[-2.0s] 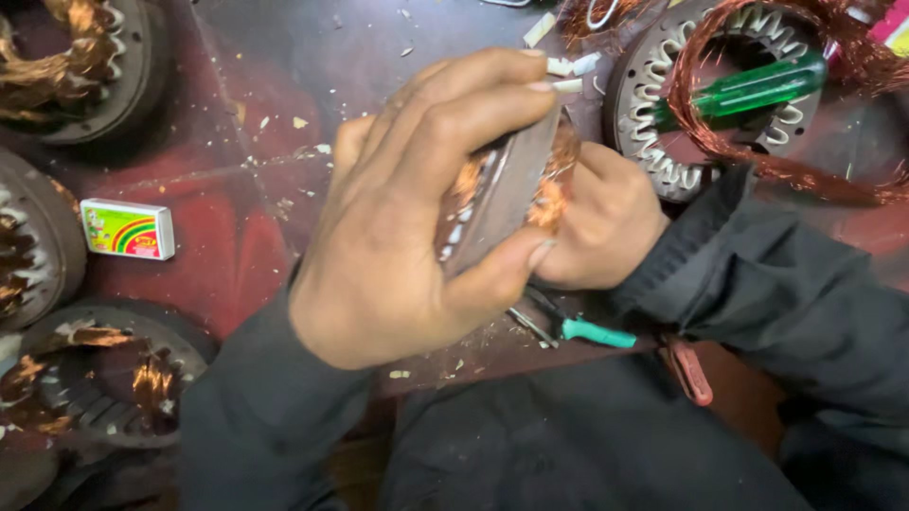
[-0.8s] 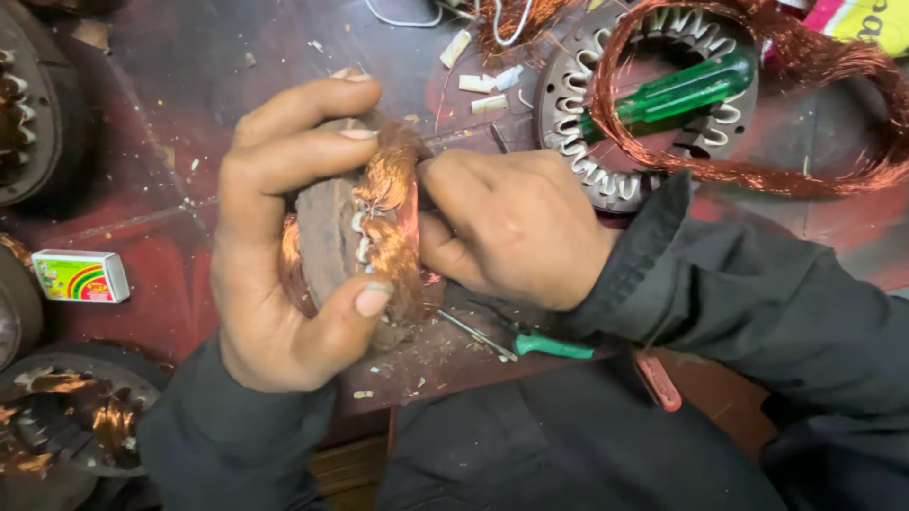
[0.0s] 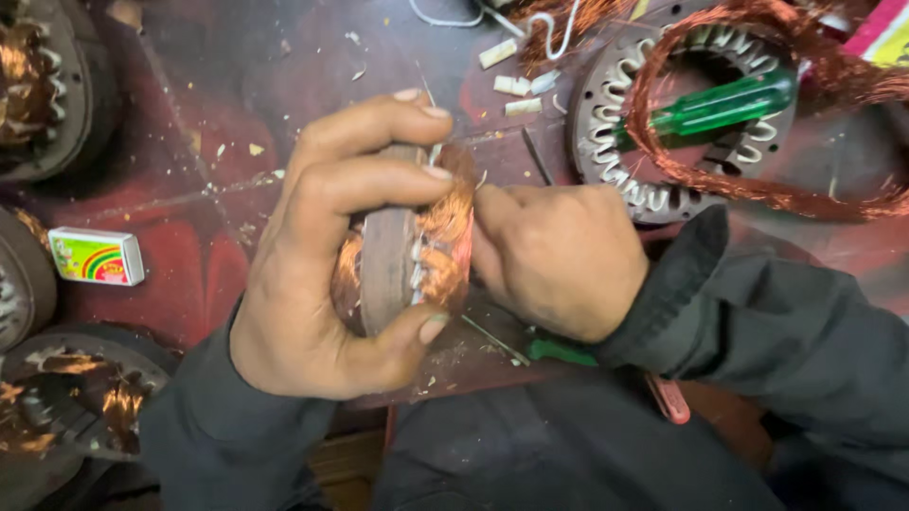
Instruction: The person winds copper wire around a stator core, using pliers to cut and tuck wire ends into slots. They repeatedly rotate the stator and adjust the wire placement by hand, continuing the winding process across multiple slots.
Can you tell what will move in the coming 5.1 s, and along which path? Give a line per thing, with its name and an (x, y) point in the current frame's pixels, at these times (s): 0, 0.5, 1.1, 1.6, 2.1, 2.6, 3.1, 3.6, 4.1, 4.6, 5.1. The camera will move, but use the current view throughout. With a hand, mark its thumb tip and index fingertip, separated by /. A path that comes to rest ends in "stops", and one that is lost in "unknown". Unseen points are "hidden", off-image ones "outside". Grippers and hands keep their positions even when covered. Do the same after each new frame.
copper-wound stator core: (405, 241) (394, 234) (412, 255) (371, 230) (392, 236) (380, 207) (389, 215) (383, 207) (381, 197) (340, 217) (340, 206)
left hand: (445, 312)/(421, 181) (431, 294)/(402, 154) (429, 361)/(286, 142) (372, 265)/(265, 132) (386, 303)/(254, 122) (404, 235)/(235, 106) (422, 242)/(266, 117) (396, 229)/(279, 116) (397, 236)/(328, 142) (312, 215)/(285, 118) (278, 198)/(278, 101)
right hand: (463, 231)/(499, 226) (526, 214)/(539, 189) (562, 212)/(567, 180) (589, 230)/(581, 201) (511, 300)/(479, 257) (468, 257)/(485, 195) (494, 240)/(508, 226) (485, 272)/(484, 253) (522, 257)/(498, 235) (488, 293)/(468, 258) (553, 300)/(501, 257)

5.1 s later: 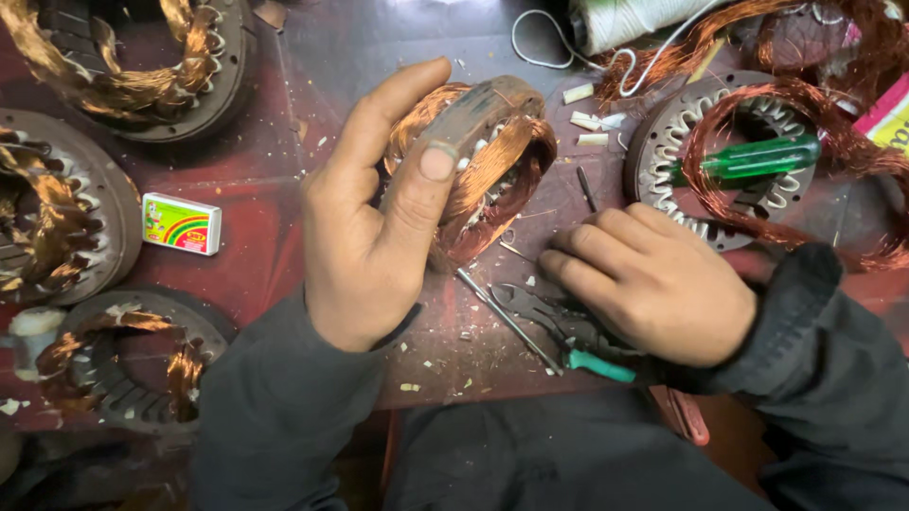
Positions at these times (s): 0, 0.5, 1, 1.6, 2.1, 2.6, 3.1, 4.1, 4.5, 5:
copper-wound stator core: (476, 168) (483, 158) (487, 158) (486, 162) (486, 157) (491, 163) (496, 160) (498, 153) (487, 156) (484, 164)
thin white insulation strip: hidden hidden hidden hidden hidden hidden (564, 250) (541, 235) (531, 228) (528, 271)
left hand: (441, 149)/(436, 80) (475, 163)/(454, 83) (473, 155)/(451, 79) (459, 147)/(447, 76) (459, 149)/(447, 70) (456, 155)/(445, 70) (470, 171)/(454, 74) (490, 166)/(424, 44) (478, 172)/(425, 62) (481, 163)/(435, 78)
right hand: (589, 297)/(548, 254) (564, 281)/(542, 241) (613, 280)/(601, 246) (607, 293)/(577, 251) (630, 268)/(596, 231) (607, 309)/(587, 259) (599, 256)/(589, 232) (522, 254)/(516, 222) (544, 297)/(551, 246) (586, 311)/(561, 283)

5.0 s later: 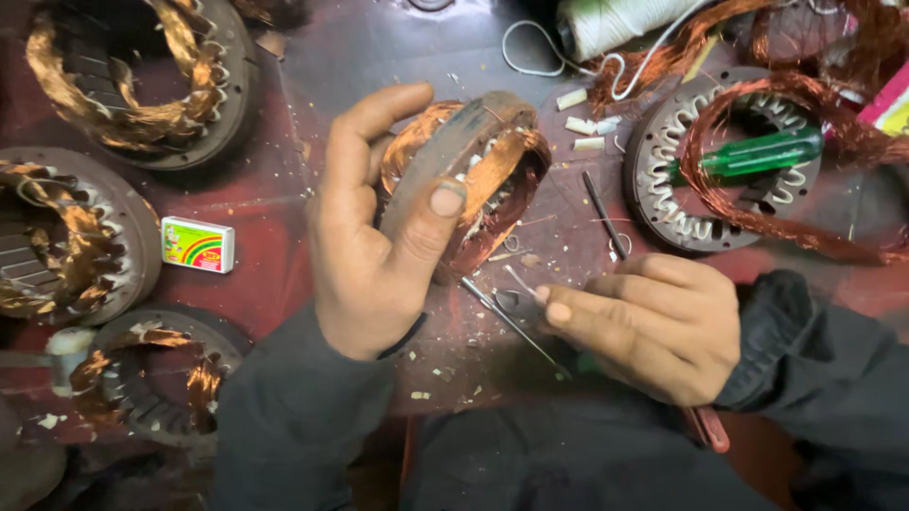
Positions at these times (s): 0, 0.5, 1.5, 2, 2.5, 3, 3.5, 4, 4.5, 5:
copper-wound stator core: (466, 182) (469, 172) (469, 178) (474, 174) (476, 179) (494, 194) (506, 202) (500, 201) (505, 205) (489, 191)
thin white insulation strip: (523, 282) (510, 264) (485, 229) (492, 233) (493, 234) hidden hidden hidden hidden hidden
left hand: (460, 183)/(413, 98) (469, 183)/(424, 100) (464, 180)/(428, 102) (476, 183)/(435, 108) (467, 182)/(431, 110) (499, 214)/(458, 137) (530, 232)/(477, 152) (520, 222)/(471, 146) (520, 224)/(478, 153) (498, 214)/(458, 140)
right hand: (584, 321)/(554, 295) (557, 272)/(520, 229) (534, 282)/(512, 248) (525, 282)/(509, 244) (549, 277)/(503, 243) (539, 261)/(521, 238) (531, 240)/(538, 236) (548, 280)/(523, 247) (526, 241)/(532, 232) (520, 240)/(525, 225)

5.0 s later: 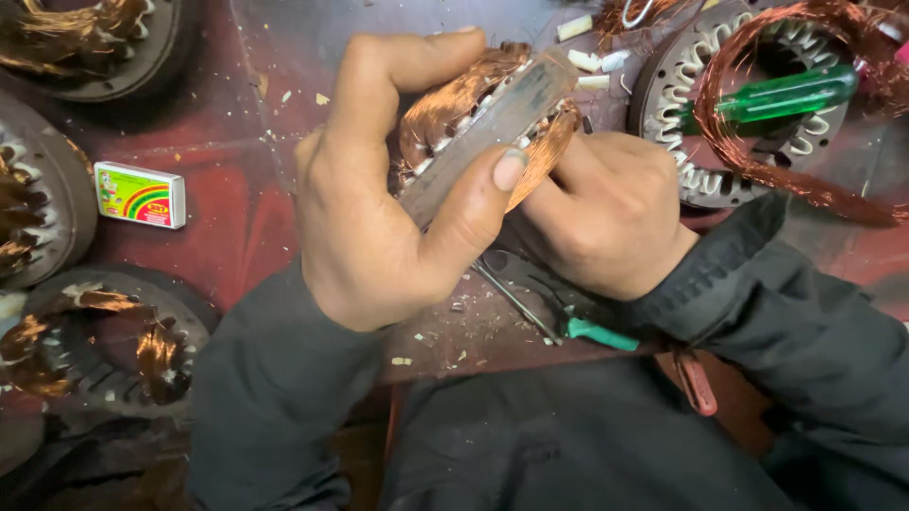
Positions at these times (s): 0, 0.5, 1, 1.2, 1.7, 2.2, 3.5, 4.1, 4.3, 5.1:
copper-wound stator core: (487, 135) (485, 135) (475, 124) (463, 98) (482, 127) (483, 135) (455, 177) (461, 178) (473, 178) (476, 204)
left hand: (498, 165)/(450, 64) (474, 163)/(449, 74) (472, 150)/(425, 52) (483, 163)/(420, 24) (506, 191)/(446, 39) (518, 216)/(484, 51) (523, 221)/(484, 218) (506, 218)/(463, 220) (523, 238)/(481, 233) (528, 234)/(488, 245)
right hand: (519, 195)/(526, 178) (498, 172)/(520, 170) (523, 217)/(533, 204) (528, 244)/(527, 214) (534, 225)/(547, 209) (530, 240)/(529, 213) (526, 212)/(532, 191) (522, 193)/(527, 173) (513, 192)/(520, 164) (508, 194)/(527, 169)

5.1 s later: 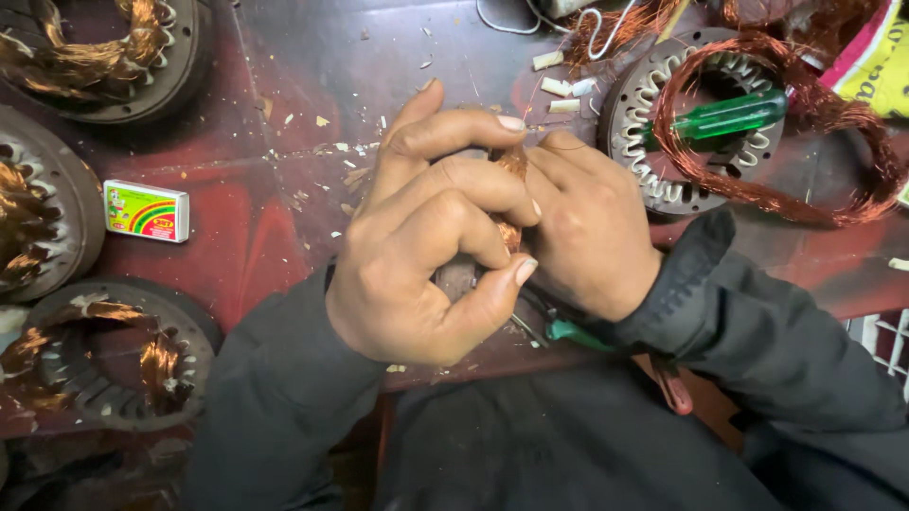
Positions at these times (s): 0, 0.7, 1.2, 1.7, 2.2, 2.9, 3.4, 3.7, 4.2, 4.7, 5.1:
copper-wound stator core: (476, 220) (465, 194) (480, 190) (469, 195) (453, 237) (438, 176) (441, 168) (439, 167) (440, 166) (448, 168) (439, 170)
left hand: (520, 246)/(487, 254) (493, 249)/(484, 231) (495, 251)/(492, 244) (466, 238)/(477, 222) (486, 310)/(485, 204) (450, 267)/(463, 222) (438, 259)/(453, 223) (446, 259)/(464, 219) (453, 248)/(459, 231) (444, 267)/(460, 237) (452, 267)/(471, 216)
right hand: (498, 218)/(515, 195) (509, 224)/(506, 192) (509, 234)/(513, 210) (523, 237)/(521, 215) (516, 219)/(477, 119) (494, 228)/(519, 112) (509, 231)/(526, 108) stops

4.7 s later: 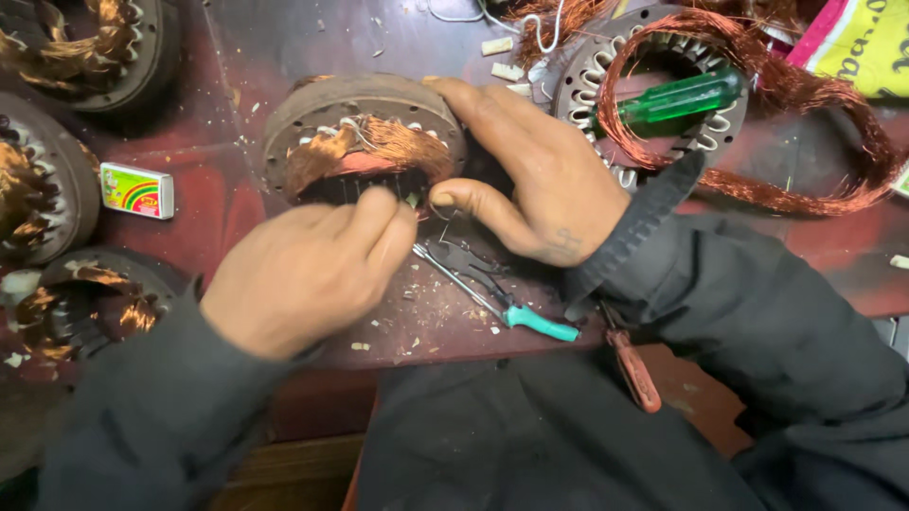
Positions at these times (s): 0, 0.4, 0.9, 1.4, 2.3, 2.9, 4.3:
copper-wound stator core: (365, 146) (364, 150) (361, 157) (355, 178) (350, 150) (343, 131) (313, 138)
thin wooden sliver: hidden hidden hidden hidden hidden (464, 269) (519, 136)
left hand: (381, 245)/(394, 216) (388, 246)/(403, 195) (237, 306)/(210, 230) (288, 125)/(313, 94) (332, 198)/(247, 109) (333, 195)/(268, 107) (277, 183)/(234, 112)
right hand: (436, 202)/(443, 86) (437, 206)/(435, 84) (437, 205)/(435, 86) (445, 230)/(459, 129) (431, 249)/(428, 222) (482, 246)/(464, 224) (470, 231)/(430, 192)

